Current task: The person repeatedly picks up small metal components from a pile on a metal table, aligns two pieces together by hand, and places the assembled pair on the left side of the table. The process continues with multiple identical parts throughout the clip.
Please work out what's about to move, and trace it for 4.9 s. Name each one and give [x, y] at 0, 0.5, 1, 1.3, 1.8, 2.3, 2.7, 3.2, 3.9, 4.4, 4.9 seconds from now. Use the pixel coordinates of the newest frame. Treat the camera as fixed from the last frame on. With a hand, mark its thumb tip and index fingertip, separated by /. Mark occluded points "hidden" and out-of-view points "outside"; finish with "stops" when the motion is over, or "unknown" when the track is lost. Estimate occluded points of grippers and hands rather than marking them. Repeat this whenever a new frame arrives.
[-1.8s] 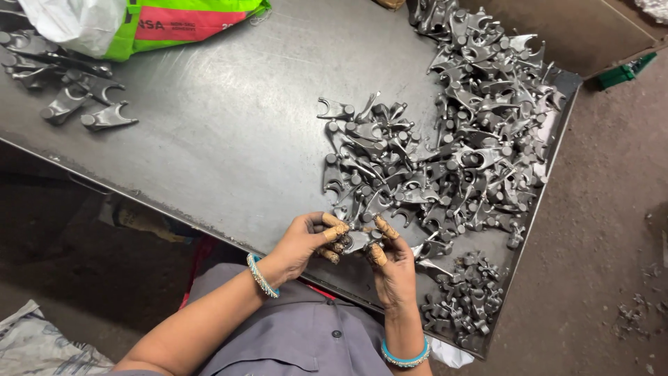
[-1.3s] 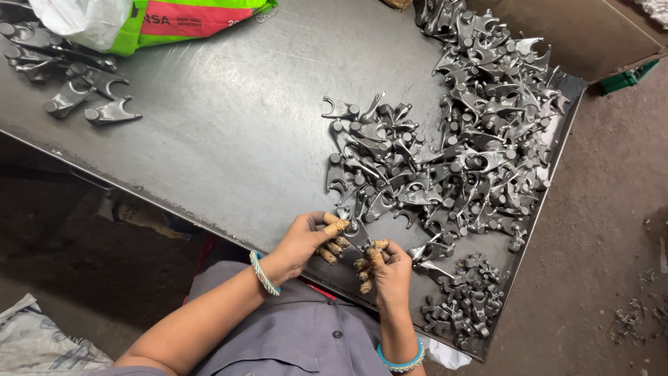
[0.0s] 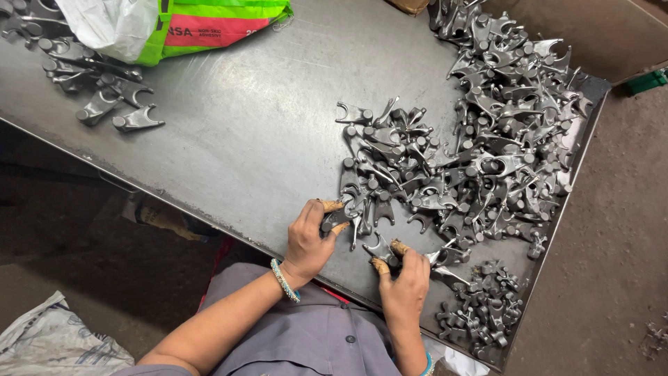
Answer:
metal shift fork: [334, 219] [309, 152] hidden hidden hidden hidden hidden hidden hidden hidden hidden
metal shift fork: [382, 251] [384, 249] [386, 243] [387, 248] [406, 255] [407, 255] [389, 248] [343, 239] [336, 233] [338, 230] [346, 240]
metal shift fork: [357, 225] [357, 225] [357, 225] [357, 225] [357, 225] [370, 224] [375, 221] [375, 221] [398, 244] [406, 247] [392, 243]
left hand: [340, 225]/[329, 208] [328, 148]/[319, 139] outside [351, 132]/[344, 99] [353, 240]/[359, 203] [368, 226]/[363, 204] [361, 234]/[367, 231] [337, 215]/[355, 222] [350, 230]/[358, 211] [355, 232]/[365, 216] [359, 229]/[368, 224]
right hand: [379, 263]/[398, 253] [377, 252]/[394, 240] [373, 248]/[392, 235] [378, 258]/[400, 247] [394, 261]/[414, 250] [414, 265]/[410, 254] [399, 260]/[393, 249] [374, 243]/[389, 220] [399, 265]/[419, 243] [424, 263]/[415, 246] [405, 261]/[400, 244]

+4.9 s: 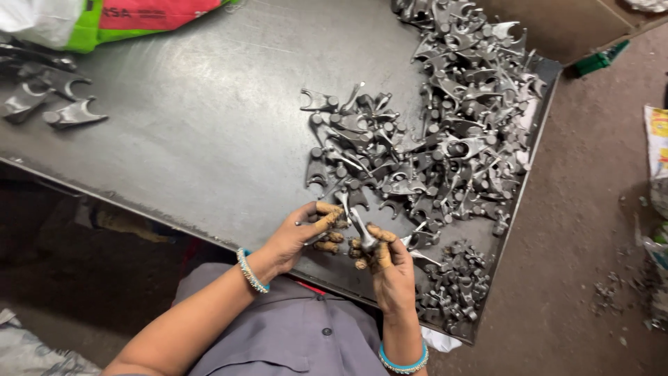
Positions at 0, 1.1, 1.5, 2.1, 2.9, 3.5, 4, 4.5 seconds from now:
metal shift fork: [315, 230] [300, 211] [326, 246] [316, 238] [300, 226] [302, 238] [107, 143] hidden
metal shift fork: [362, 230] [304, 192] [330, 242] [320, 237] [308, 228] [313, 238] [111, 134] hidden
metal shift fork: [343, 202] [355, 219] [365, 228] [336, 236] [318, 220] [325, 231] [116, 123] hidden
metal shift fork: [357, 196] [357, 196] [357, 196] [357, 196] [373, 229] [364, 237] [479, 314] [452, 370]
left hand: [329, 218]/[338, 212] [312, 194]/[313, 175] [338, 219]/[346, 225] [328, 205]/[349, 220] [312, 194]/[337, 206] [320, 203]/[338, 215] [88, 94]/[128, 102] [86, 79]/[69, 56]
right hand: [376, 246]/[370, 230] [344, 221]/[359, 210] [386, 229]/[386, 211] [362, 221]/[367, 207] [389, 235]/[396, 206] [379, 245]/[384, 219] [498, 310]/[503, 307] [461, 353]/[469, 371]

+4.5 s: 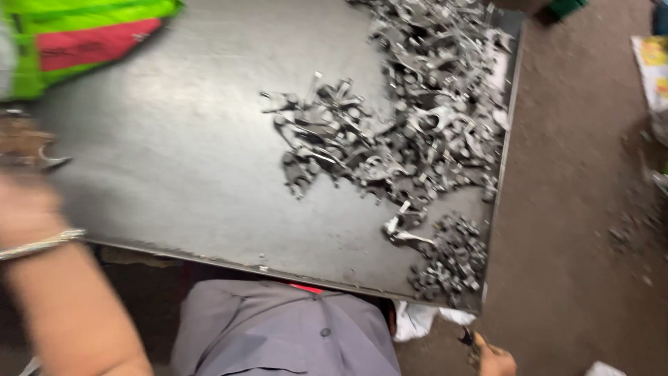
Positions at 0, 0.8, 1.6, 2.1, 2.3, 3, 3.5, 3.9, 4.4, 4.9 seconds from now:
metal shift fork: [296, 173] hidden [344, 223] [335, 221] [341, 216] [351, 222] [348, 225] [350, 228] [297, 209] [263, 179]
metal shift fork: hidden hidden [317, 188] [317, 188] [317, 188] [317, 188] [317, 188] [317, 188] [318, 182] [346, 197]
metal shift fork: [279, 102] [281, 114] [267, 159] [268, 162] [268, 162] [268, 162] [268, 162] [268, 162] [268, 162] [262, 161]
left hand: [33, 123]/[13, 103] [281, 146]/[300, 94] [294, 202]/[271, 158] [298, 205]/[292, 185] [305, 207]/[308, 185] [325, 216]/[330, 198] [324, 215]/[329, 203] [325, 216]/[326, 212] [293, 190]/[300, 187] [288, 181]/[262, 157]
right hand: [476, 322]/[487, 337] [301, 182]/[280, 159] [332, 228]/[343, 213] [340, 235]/[353, 215] [346, 229]/[357, 214] [364, 227]/[357, 216] [362, 230]/[356, 218] [375, 222]/[356, 216] [320, 201]/[333, 180] [339, 207]/[351, 183]

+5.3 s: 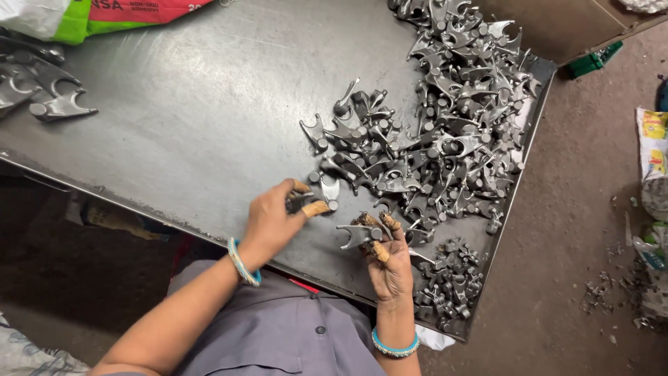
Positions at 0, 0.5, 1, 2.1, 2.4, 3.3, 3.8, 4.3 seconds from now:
metal shift fork: [295, 203] [317, 237] [295, 228] [309, 235] [303, 237] [293, 222] [289, 223] [24, 95]
metal shift fork: [360, 236] [350, 224] [299, 218] [314, 230] [308, 233] [297, 218] [294, 219] [27, 85]
metal shift fork: [330, 192] [330, 192] [330, 192] [366, 230] [311, 224] [304, 209] [301, 210] [29, 74]
metal shift fork: [311, 185] [315, 194] [315, 194] [315, 194] [332, 200] [371, 225] [369, 226] [360, 230]
left hand: [321, 207]/[304, 191] [332, 217]/[341, 218] [295, 188]/[315, 197] [323, 210]/[332, 204] [305, 196]/[330, 204] [294, 190]/[316, 191] [290, 188]/[312, 190] outside/[30, 75]
right hand: [377, 246]/[386, 216] [368, 231]/[361, 223] [332, 230]/[344, 208] [376, 230]/[370, 218] [356, 219]/[353, 199] [379, 238]/[377, 223] [376, 240]/[374, 226] [367, 233]/[364, 219]

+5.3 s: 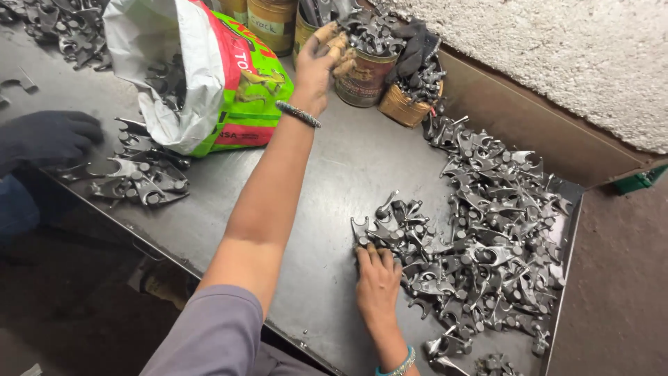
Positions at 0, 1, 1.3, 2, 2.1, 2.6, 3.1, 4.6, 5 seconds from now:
metal shift fork: [374, 251] [382, 337] [371, 338] [376, 332] [375, 330] [369, 322] [378, 334] [343, 49] hidden
metal shift fork: [361, 230] [361, 230] [361, 230] [361, 230] [361, 230] [361, 230] [361, 230] [367, 286] [378, 306]
left hand: [346, 46]/[340, 30] [369, 321]/[368, 305] [357, 318]/[361, 318] [357, 307]/[362, 312] [355, 305]/[360, 310] [351, 300]/[358, 302] [350, 301]/[356, 301] [366, 48]/[363, 35] [357, 267]/[359, 252]
right hand: [368, 269]/[361, 249] [397, 350]/[410, 329] [382, 356]/[400, 327] [397, 341]/[385, 333] [396, 338]/[385, 330] [373, 342]/[374, 327] [373, 349]/[376, 332] [366, 296]/[372, 278] [374, 318]/[393, 302]

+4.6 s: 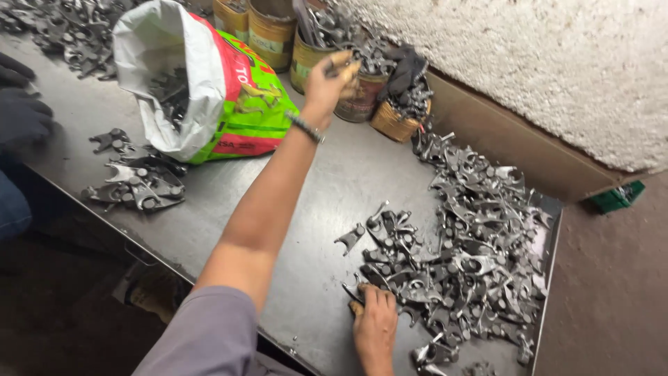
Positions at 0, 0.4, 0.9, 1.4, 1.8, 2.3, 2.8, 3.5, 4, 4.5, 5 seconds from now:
metal shift fork: [356, 294] [367, 313] [375, 338] [337, 312] [356, 232] [370, 267] [329, 307] [334, 338] [323, 323] [331, 342] [329, 337]
metal shift fork: [351, 238] [351, 238] [351, 238] [351, 238] [363, 224] [371, 217] stops
metal shift fork: [373, 281] [373, 281] [373, 281] [373, 281] [367, 281] [370, 343] [372, 346] [371, 336] [326, 303] [336, 315] [332, 312]
metal shift fork: hidden hidden hidden hidden hidden [385, 313] [385, 313] [385, 313] [379, 311] [374, 344] [372, 339]
left hand: [359, 67]/[356, 56] [347, 274]/[349, 260] [352, 317]/[364, 309] [347, 289]/[355, 291] [376, 250]/[366, 216] [369, 284]/[379, 258] [354, 322]/[351, 303] [350, 313]/[360, 319] [343, 305]/[346, 303] [351, 316]/[354, 318] [346, 309]/[352, 315]
right hand: [355, 305]/[362, 287] [363, 326]/[381, 311] [386, 351]/[380, 337] [368, 301]/[378, 287] [366, 295]/[370, 273] [366, 355]/[376, 334] [380, 360]/[396, 341] [386, 354]/[384, 341] [380, 322]/[389, 300] [392, 357]/[402, 332] [380, 352]/[381, 341]

